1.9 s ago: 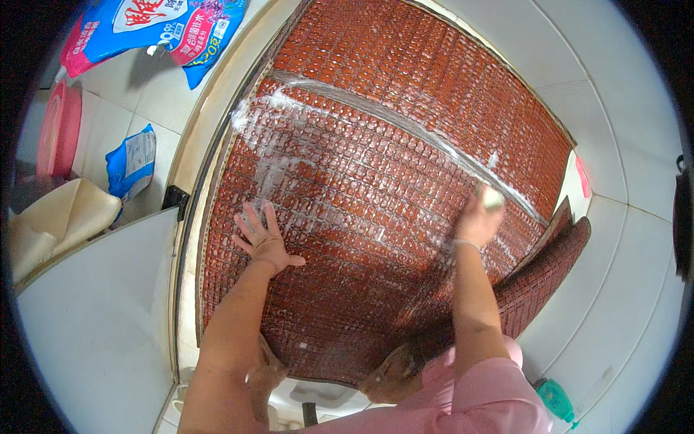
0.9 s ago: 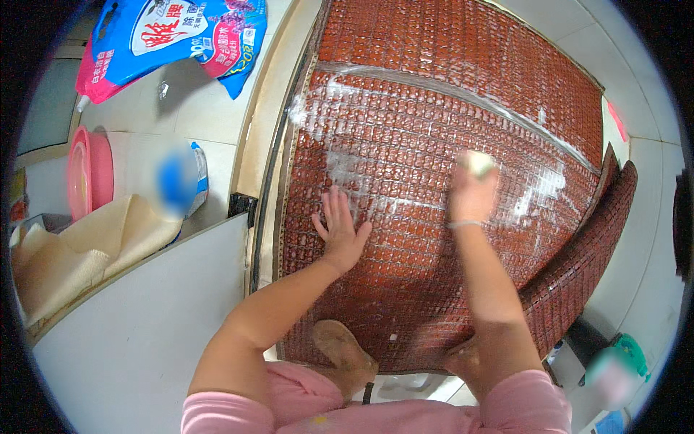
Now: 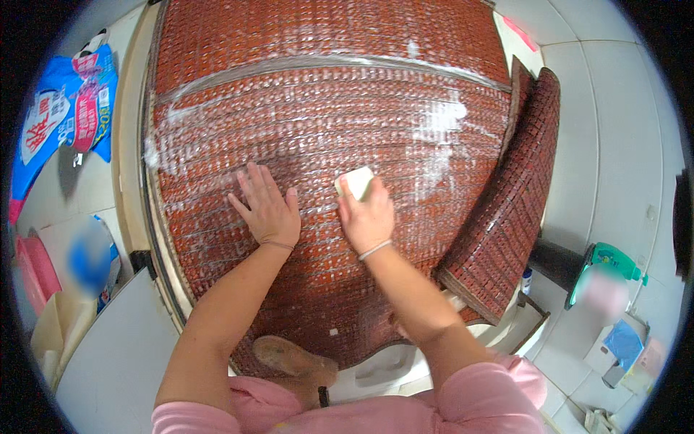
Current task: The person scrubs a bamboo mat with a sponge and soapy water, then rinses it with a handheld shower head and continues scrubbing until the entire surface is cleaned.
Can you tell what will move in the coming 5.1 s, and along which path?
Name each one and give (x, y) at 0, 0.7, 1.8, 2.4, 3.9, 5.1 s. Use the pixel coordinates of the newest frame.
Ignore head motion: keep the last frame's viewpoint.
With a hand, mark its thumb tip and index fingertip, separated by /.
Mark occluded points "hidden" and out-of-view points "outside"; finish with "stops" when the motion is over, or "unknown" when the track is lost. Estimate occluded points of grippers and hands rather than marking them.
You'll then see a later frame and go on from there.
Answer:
pale yellow scrub brush: (356, 184) (438, 169) (477, 93) (449, 102) (397, 188) (276, 232)
right hand: (341, 201)/(345, 178) (428, 183)/(429, 162) (468, 95)/(476, 93) (445, 108)/(459, 104) (376, 190)/(390, 177) (259, 235)/(282, 230)

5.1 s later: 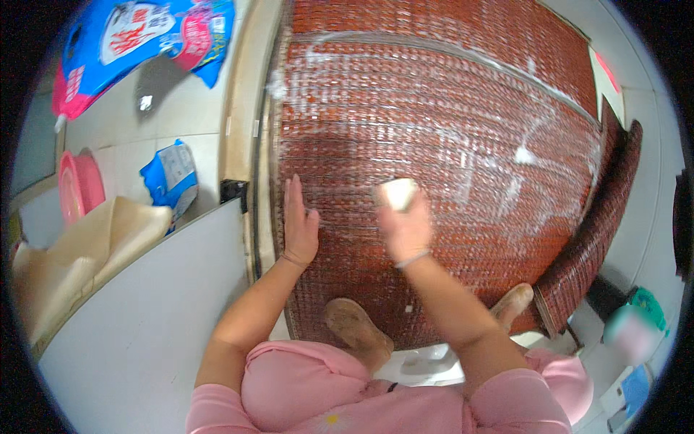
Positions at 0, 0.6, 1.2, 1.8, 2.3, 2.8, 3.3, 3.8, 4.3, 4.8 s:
pale yellow scrub brush: (398, 195) (495, 229) (526, 211) (436, 225) (371, 250) (435, 262) (416, 262) (306, 278) (307, 297) (408, 305)
left hand: (317, 205)/(296, 177) (385, 218)/(378, 174) (415, 267)/(389, 205) (424, 270)/(401, 209) (415, 263)/(354, 246) (378, 278)/(341, 279) (370, 286)/(342, 283) (355, 307)/(328, 312) (354, 307)/(327, 311) (347, 324)/(325, 331)
right hand: (383, 194)/(401, 196) (487, 228)/(494, 231) (522, 206)/(523, 212) (439, 241)/(431, 217) (388, 258)/(356, 251) (453, 267)/(420, 269) (432, 267)/(399, 261) (319, 280)/(285, 278) (320, 294)/(286, 299) (422, 306)/(392, 308)

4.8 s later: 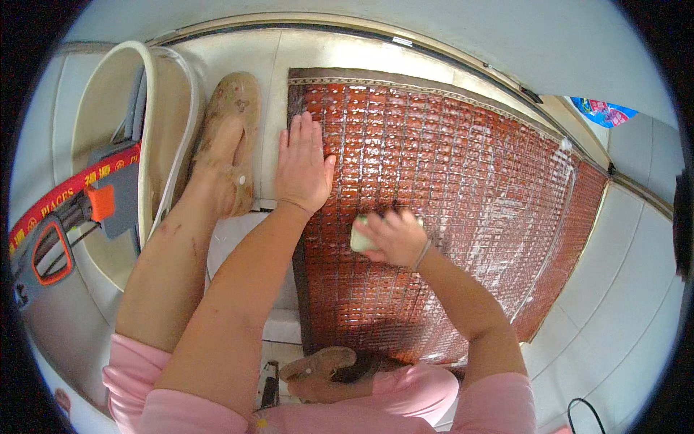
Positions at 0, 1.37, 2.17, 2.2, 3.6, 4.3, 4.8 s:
pale yellow scrub brush: (365, 234) (401, 189) (322, 306) (326, 308) (443, 261) (380, 325) (380, 311)
left hand: (329, 155)/(312, 120) (366, 192)/(355, 146) (367, 190)/(345, 137) (366, 190)/(345, 137) (454, 213)/(474, 197) (481, 263)/(504, 254) (486, 259)/(508, 247)
right hand: (366, 252)/(357, 215) (390, 210)/(410, 179) (320, 308)/(305, 293) (326, 314)/(311, 299) (428, 265)/(454, 258) (375, 316)/(382, 324) (378, 305)/(383, 311)

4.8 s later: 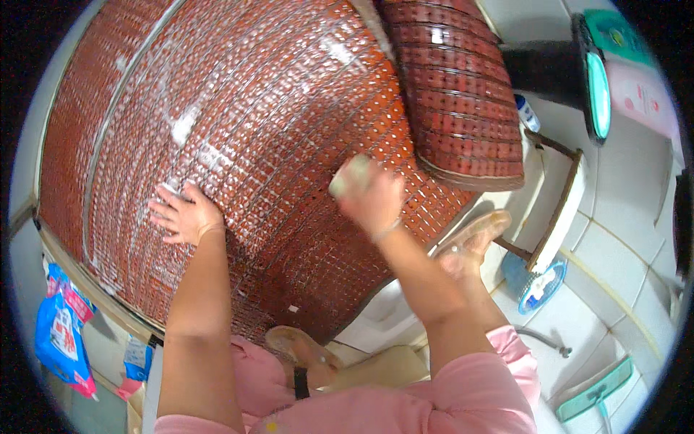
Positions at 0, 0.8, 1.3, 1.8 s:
pale yellow scrub brush: (354, 177) (460, 196) (437, 200) (365, 159)
right hand: (347, 192)/(352, 169) (443, 190)/(456, 182) (424, 202)/(442, 191) (351, 159)/(380, 152)

